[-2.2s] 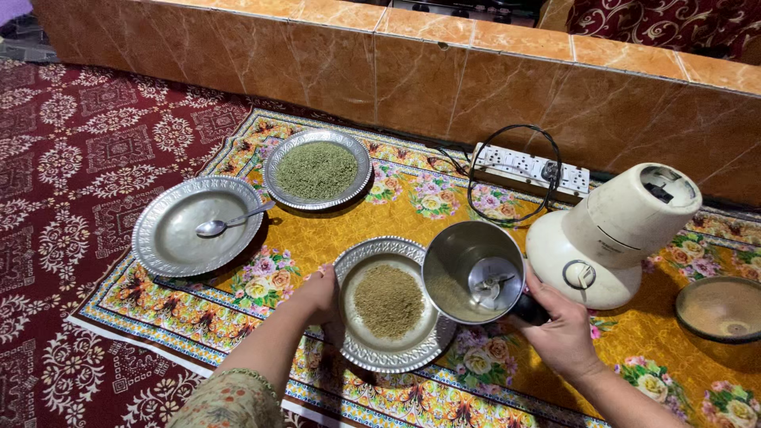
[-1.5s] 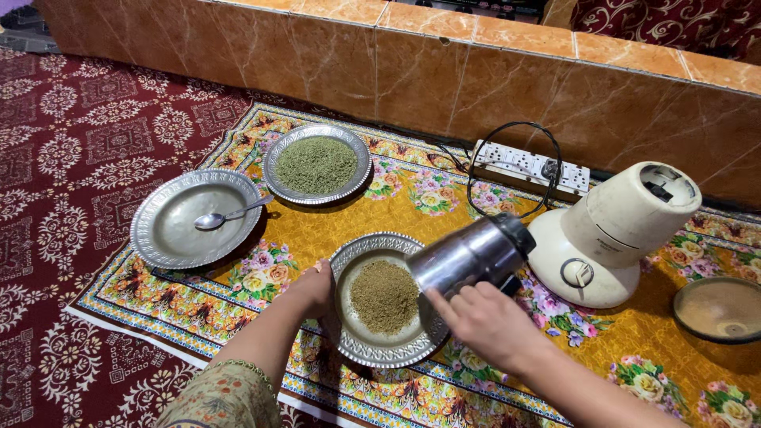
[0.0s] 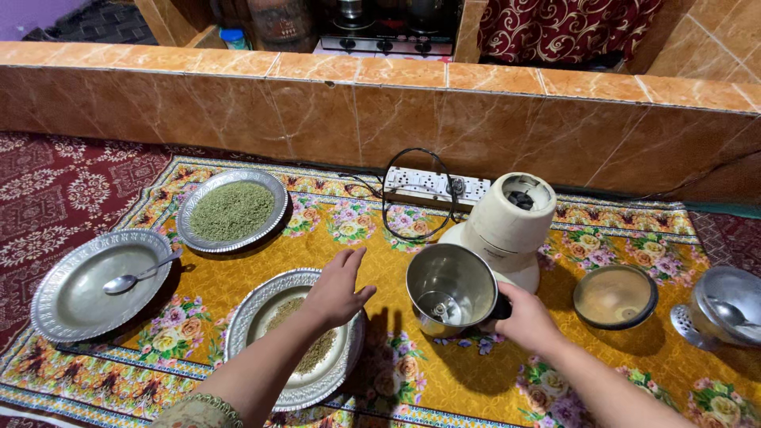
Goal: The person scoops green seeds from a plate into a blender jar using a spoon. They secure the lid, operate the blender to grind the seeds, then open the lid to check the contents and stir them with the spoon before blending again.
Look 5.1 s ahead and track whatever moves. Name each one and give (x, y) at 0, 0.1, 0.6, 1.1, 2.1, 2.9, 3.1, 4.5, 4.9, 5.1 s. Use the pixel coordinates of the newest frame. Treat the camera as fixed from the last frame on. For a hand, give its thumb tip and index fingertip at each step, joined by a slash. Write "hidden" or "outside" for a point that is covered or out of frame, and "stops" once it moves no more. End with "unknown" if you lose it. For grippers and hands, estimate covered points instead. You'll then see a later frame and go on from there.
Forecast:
silver plate of brown powder: (295, 338) (295, 338) (295, 338) (295, 338) (295, 338) (279, 346) (241, 362) (206, 371) (147, 366) (117, 360)
silver plate with small spoon: (102, 285) (102, 285) (102, 285) (102, 285) (102, 285) (102, 285) (102, 285) (115, 281) (193, 247) (231, 254)
left hand: (374, 289)/(360, 246) (377, 287)/(364, 245) (390, 262)/(375, 215) (247, 208)/(214, 166) (107, 287)/(82, 267) (234, 325)/(237, 319) (213, 349)/(211, 336) (152, 384)/(158, 371) (78, 404)/(89, 395) (56, 418)/(62, 415)
right hand: (481, 327)/(483, 288) (482, 330)/(477, 284) (478, 259)/(473, 217) (389, 215)/(382, 177) (232, 282)/(232, 258) (355, 306)/(354, 319) (310, 323)/(314, 328) (219, 281)/(219, 282) (294, 255)/(290, 256) (328, 264)/(325, 265)

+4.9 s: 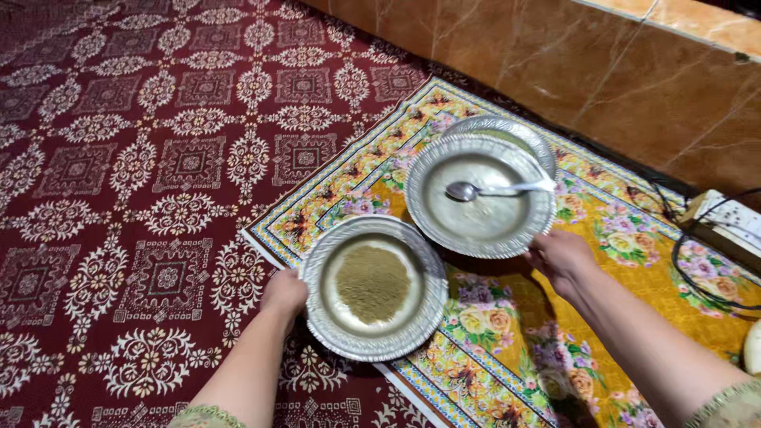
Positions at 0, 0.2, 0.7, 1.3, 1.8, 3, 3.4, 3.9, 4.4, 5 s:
silver plate of brown powder: (372, 287) (346, 265) (318, 240) stops
silver plate with small spoon: (480, 196) (511, 220) (502, 278) (451, 309) stops
silver plate of green seeds: (502, 140) (502, 140) (502, 140) (502, 140) (502, 140) (494, 163) (506, 205) (558, 266) (580, 323) (579, 332)
left hand: (302, 286)/(306, 280) (283, 289)/(282, 285) (287, 300)/(272, 289) (372, 225)/(355, 204) (434, 238)/(437, 208) (442, 254)/(447, 227) (476, 267)/(479, 241) (508, 280)/(507, 250) (521, 295)/(521, 265) (544, 308)/(538, 268)
right hand: (530, 237)/(525, 236) (562, 264)/(556, 263) (558, 317)/(550, 310) (505, 321)/(496, 308) (512, 221)/(504, 204) (527, 231)/(524, 220) (553, 280)/(548, 260) (577, 369)/(582, 340) outside/(617, 412) (608, 362)/(648, 327)

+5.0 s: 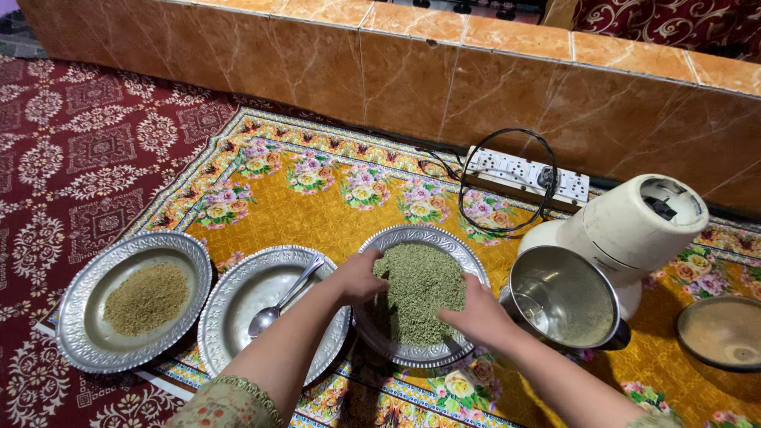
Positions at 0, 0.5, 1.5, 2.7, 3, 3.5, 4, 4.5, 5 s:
steel blender jar: (560, 300) (560, 300) (560, 300) (560, 300) (560, 300) (540, 299) (494, 310) (493, 319) (493, 319)
silver plate of green seeds: (420, 295) (421, 294) (418, 294) (420, 229) (451, 231) (431, 208) (444, 195) (463, 208) (462, 211)
left hand: (387, 285)/(380, 251) (410, 293)/(392, 255) (363, 266)/(352, 246) (348, 235)/(344, 210) (380, 241)/(368, 208) (369, 231)/(349, 200) (378, 223)/(359, 191) (401, 229)/(385, 197) (402, 229)/(388, 200)
right hand: (438, 313)/(466, 271) (418, 291)/(438, 256) (459, 328)/(490, 300) (497, 240)/(494, 233) (540, 237)/(536, 231) (565, 286)/(557, 271) (529, 294)/(523, 287) (545, 233)/(536, 204) (510, 279)/(492, 251)

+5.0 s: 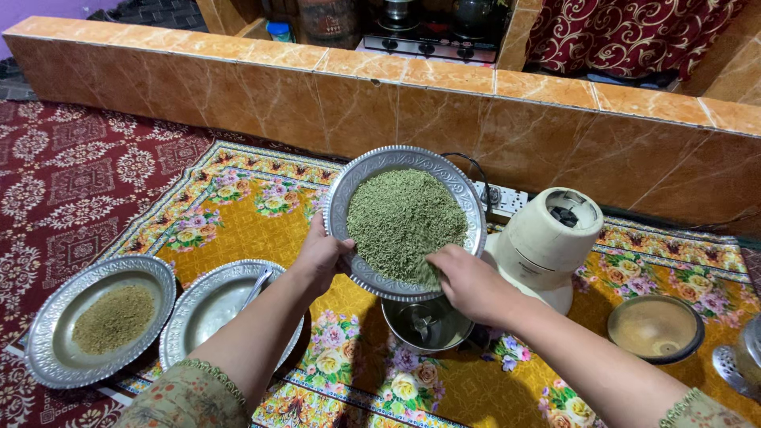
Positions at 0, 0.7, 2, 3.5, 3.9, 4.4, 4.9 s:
silver plate of green seeds: (404, 222) (402, 218) (398, 218) (352, 221) (365, 224) (384, 225) (380, 223)
long steel serving spoon: hidden hidden hidden outside outside (678, 206) (450, 228)
left hand: (352, 239)/(341, 215) (348, 236)/(336, 205) (343, 237)/(331, 204) (309, 239)/(305, 228) (322, 241)/(319, 216) (336, 245)/(327, 219) (330, 243)/(317, 217)
right hand: (441, 279)/(425, 255) (432, 281)/(408, 267) (450, 282)/(426, 262) outside outside outside (514, 248)/(508, 232)

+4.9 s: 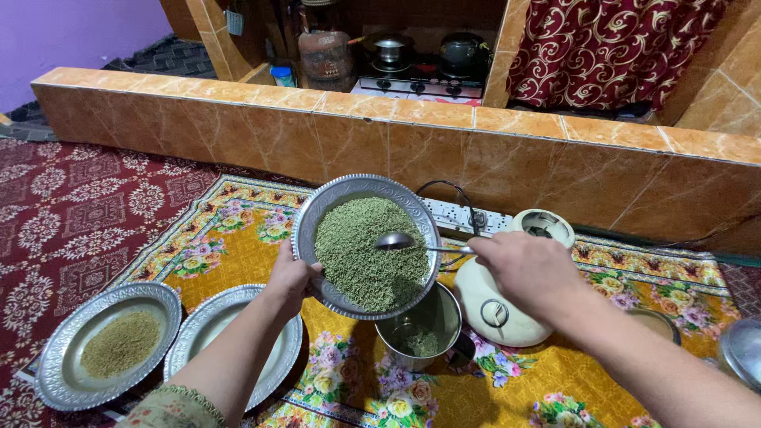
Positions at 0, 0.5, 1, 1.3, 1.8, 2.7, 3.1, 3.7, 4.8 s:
long steel serving spoon: (423, 246) (421, 277) (413, 272) (418, 291) (431, 271) (445, 288) (405, 284) (437, 292) (437, 288)
right hand: (480, 263)/(475, 249) (487, 300)/(466, 275) (486, 288)/(460, 271) (485, 306)/(460, 285) (499, 287)/(476, 271) (507, 318)/(490, 290) (475, 303)/(451, 280) (509, 306)/(477, 286) (506, 307)/(482, 289)

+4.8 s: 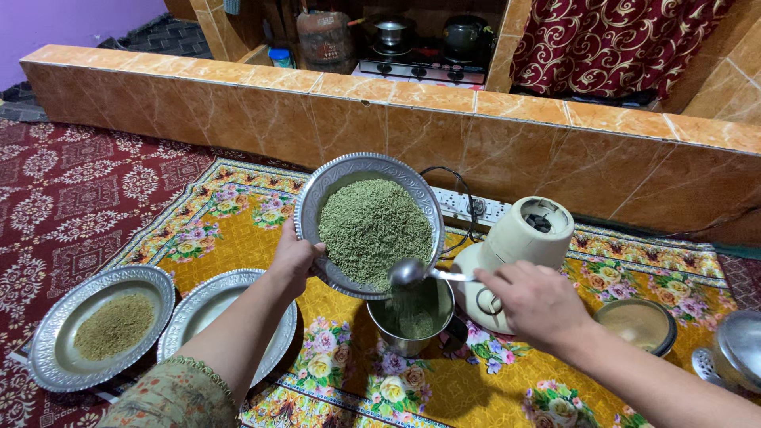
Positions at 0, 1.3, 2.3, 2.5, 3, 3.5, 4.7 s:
silver plate of green seeds: (369, 226) (368, 226) (366, 226) (366, 226) (366, 227) (363, 240) (330, 241)
long steel serving spoon: (433, 273) (437, 264) (429, 278) (437, 262) (437, 268) (446, 267) (417, 242)
left hand: (321, 246)/(306, 216) (319, 246)/(308, 218) (317, 247)/(306, 218) (318, 247)/(305, 217) (318, 248)/(305, 218) (315, 257)/(305, 239) (300, 275)/(288, 260)
right hand: (502, 293)/(478, 275) (498, 292)/(482, 266) (497, 293)/(475, 278) (501, 284)/(484, 266) (497, 293)/(483, 270) (503, 291)/(492, 274) (453, 277)/(443, 267)

